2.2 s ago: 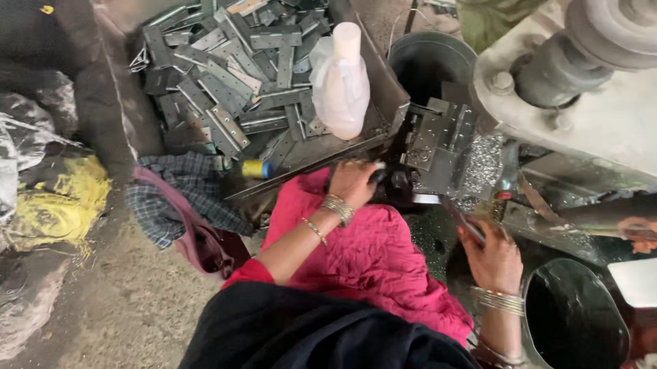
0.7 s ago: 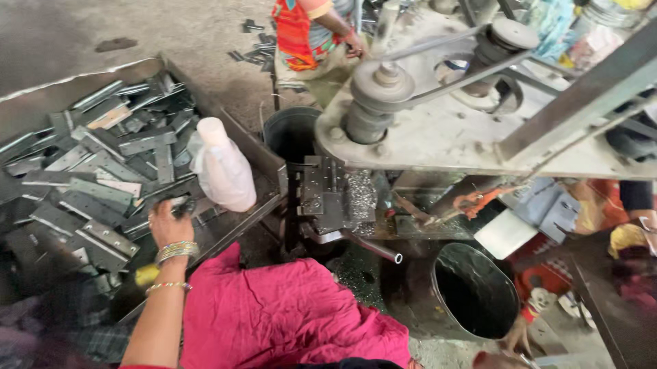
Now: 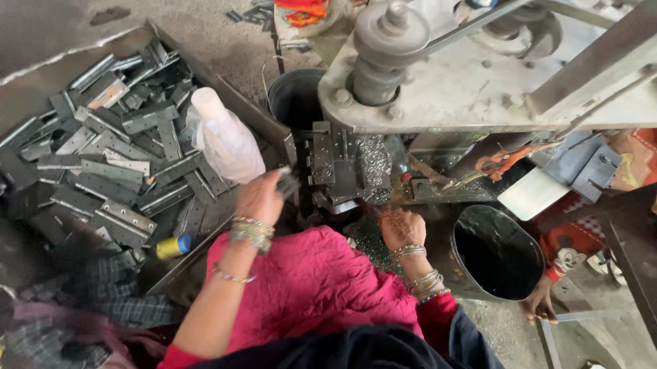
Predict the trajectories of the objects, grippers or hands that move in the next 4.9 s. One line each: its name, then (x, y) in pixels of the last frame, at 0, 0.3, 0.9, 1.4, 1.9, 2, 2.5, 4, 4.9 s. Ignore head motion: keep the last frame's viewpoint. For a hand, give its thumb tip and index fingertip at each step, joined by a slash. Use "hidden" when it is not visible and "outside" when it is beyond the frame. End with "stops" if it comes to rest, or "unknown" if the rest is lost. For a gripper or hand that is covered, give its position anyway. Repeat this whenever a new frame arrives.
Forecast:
metal drill press lever handle: (371, 210) (377, 213) (374, 237) (375, 226) (375, 226) (371, 231) (379, 241) (372, 221) (372, 225)
dark steel hinge: (286, 186) (350, 175) (345, 170) (346, 154) (343, 151) (341, 149) (346, 150) (341, 170) (340, 153)
left hand: (275, 192)/(280, 179) (365, 211)/(363, 199) (348, 192)/(344, 177) (348, 175)/(341, 164) (345, 162)/(341, 153) (345, 163)/(341, 153) (342, 155)/(339, 149) (343, 186)/(341, 170) (347, 185)/(343, 175)
right hand: (384, 220)/(391, 221) (385, 218)/(392, 213) (377, 247)/(389, 245) (377, 240)/(386, 241) (377, 237)/(391, 237) (374, 244)/(388, 249) (377, 254)/(391, 255) (381, 215)/(393, 214) (375, 241)/(388, 241)

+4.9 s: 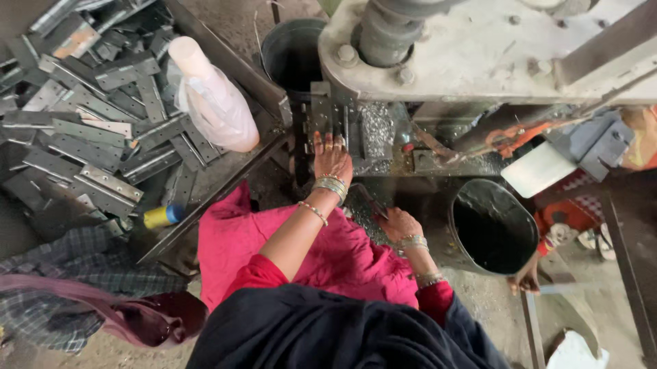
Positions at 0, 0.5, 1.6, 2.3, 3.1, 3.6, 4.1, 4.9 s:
dark steel hinge: (344, 127) (348, 136) (343, 117) (350, 121) (346, 110) (349, 111) (345, 121) (345, 121)
left hand: (349, 163)/(345, 151) (346, 157)/(343, 149) (345, 135)/(340, 134) (345, 143)/(342, 131) (342, 140)/(338, 133) (344, 143)/(345, 126) (216, 170)/(200, 157) (223, 139)/(215, 139)
right hand: (376, 222)/(390, 221) (376, 211)/(391, 212) (378, 205)/(394, 209) (377, 207)/(394, 209) (375, 220)/(391, 224) (379, 230)/(393, 230) (394, 181)/(404, 181) (394, 185)/(406, 183)

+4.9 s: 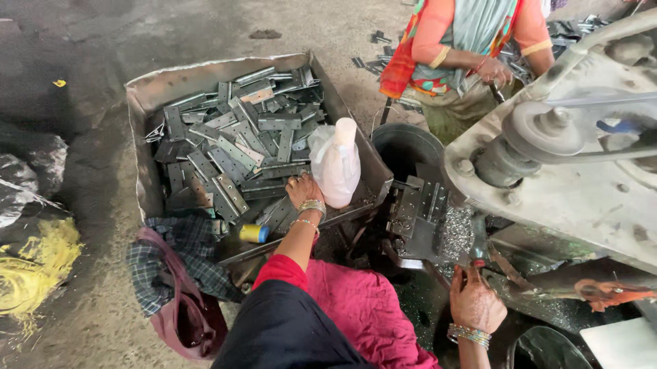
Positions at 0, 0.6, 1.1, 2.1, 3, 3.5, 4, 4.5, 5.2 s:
metal drill press lever handle: (439, 277) (440, 275) (438, 260) (424, 282) (424, 294) (424, 287) (444, 281) (444, 278) (445, 270)
dark steel hinge: hidden (302, 174) (388, 214) (416, 219) (423, 206) (424, 195) (417, 242) (420, 220) (418, 219)
left hand: (312, 177)/(305, 175) (303, 177)/(292, 164) (367, 215)/(379, 208) (414, 233)/(412, 220) (418, 220)/(417, 210) (422, 201)/(422, 191) (403, 256)/(408, 247) (420, 231)/(416, 225) (413, 246)/(409, 236)
right hand: (457, 269)/(468, 272) (458, 269)/(468, 272) (454, 256)/(464, 263) (431, 287)/(443, 296) (417, 304)/(430, 314) (418, 300)/(430, 309) (462, 262)/(466, 269) (468, 261)/(472, 264) (464, 255)/(468, 260)

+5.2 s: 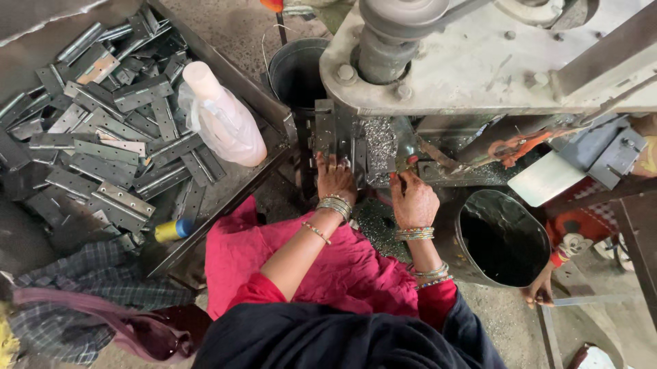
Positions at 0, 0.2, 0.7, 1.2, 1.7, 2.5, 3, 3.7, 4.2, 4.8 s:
metal drill press lever handle: (382, 198) (378, 202) (376, 205) (376, 197) (373, 212) (381, 219) (379, 209) (375, 204) (385, 206) (381, 203)
dark steel hinge: (348, 154) (346, 157) (344, 154) (347, 149) (346, 151) (349, 133) (347, 115) (348, 133) stops
left hand: (352, 183)/(346, 174) (354, 180)/(345, 168) (350, 177)/(344, 163) (353, 177)/(346, 162) (348, 170)/(342, 157) (349, 152)/(347, 138) (349, 132)/(346, 124) (347, 148)/(343, 142) (331, 173)/(324, 157) (211, 177)/(202, 176)
right hand: (394, 176)/(401, 179) (390, 179)/(397, 181) (388, 184)/(396, 187) (386, 187)/(397, 187) (378, 219)/(396, 221) (382, 236)/(396, 235) (380, 229)/(394, 227) (382, 216)/(400, 215) (393, 216)/(406, 209) (395, 196)/(406, 198)

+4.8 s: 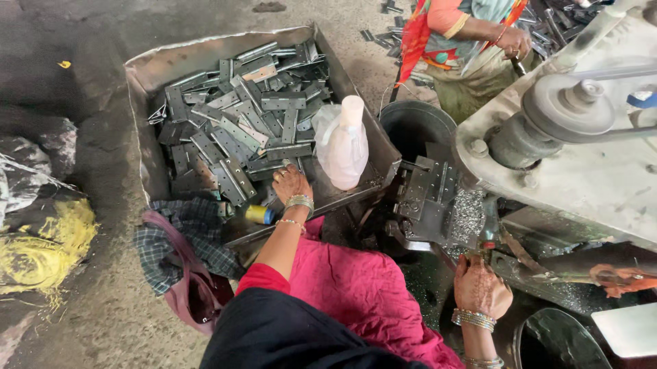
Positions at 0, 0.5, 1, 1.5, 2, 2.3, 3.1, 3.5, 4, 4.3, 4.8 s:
metal drill press lever handle: (446, 258) (445, 261) (447, 259) (447, 259) (445, 257) (443, 252) (439, 256) (431, 275) (433, 257) (434, 258) (436, 272)
dark steel hinge: hidden hidden hidden (305, 186) (308, 180) (406, 215) (426, 204) (432, 190) (429, 192) (430, 184) (434, 195)
left hand: (299, 173)/(291, 169) (307, 171)/(298, 168) (299, 172)/(294, 172) (318, 199)/(299, 180) (312, 183)/(312, 180) (387, 216)/(398, 208) (423, 219)/(423, 206) (425, 214)/(425, 200) (424, 214)/(421, 200) (423, 214)/(419, 205) (427, 218)/(423, 210)
right hand: (462, 257)/(471, 263) (462, 258)/(471, 261) (466, 256)/(473, 263) (464, 255)/(473, 263) (462, 254)/(471, 259) (460, 250)/(466, 257) (447, 264)/(459, 277) (433, 286)/(445, 296) (437, 267)/(454, 274) (434, 276)/(448, 282) (433, 276)/(446, 281)

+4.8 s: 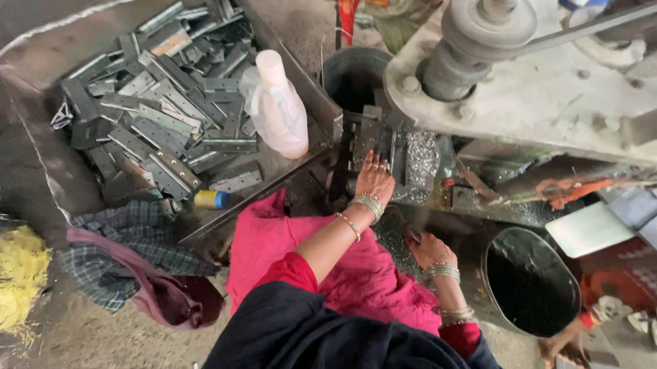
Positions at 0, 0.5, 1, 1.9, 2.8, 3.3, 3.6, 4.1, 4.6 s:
metal drill press lever handle: (406, 225) (406, 236) (401, 233) (402, 231) (403, 207) (410, 218) (412, 212) (406, 206) (400, 232)
dark steel hinge: (390, 150) (390, 146) (386, 133) (385, 153) (385, 163) (391, 152) (384, 152) (382, 162) (382, 154)
left hand: (387, 175)/(382, 167) (389, 165)/(387, 151) (384, 141)/(381, 134) (384, 174)/(382, 166) (376, 195)/(377, 171) (405, 170)/(399, 168) (388, 182)/(390, 171) (386, 183)/(380, 167) (380, 180)/(379, 166)
right hand: (403, 231)/(417, 232) (398, 246)/(414, 253) (393, 245)/(404, 250) (402, 239)/(414, 239) (412, 201)/(422, 205) (427, 193)/(432, 194) (430, 193)/(435, 194) (419, 190)/(429, 199) (400, 242)/(414, 246)

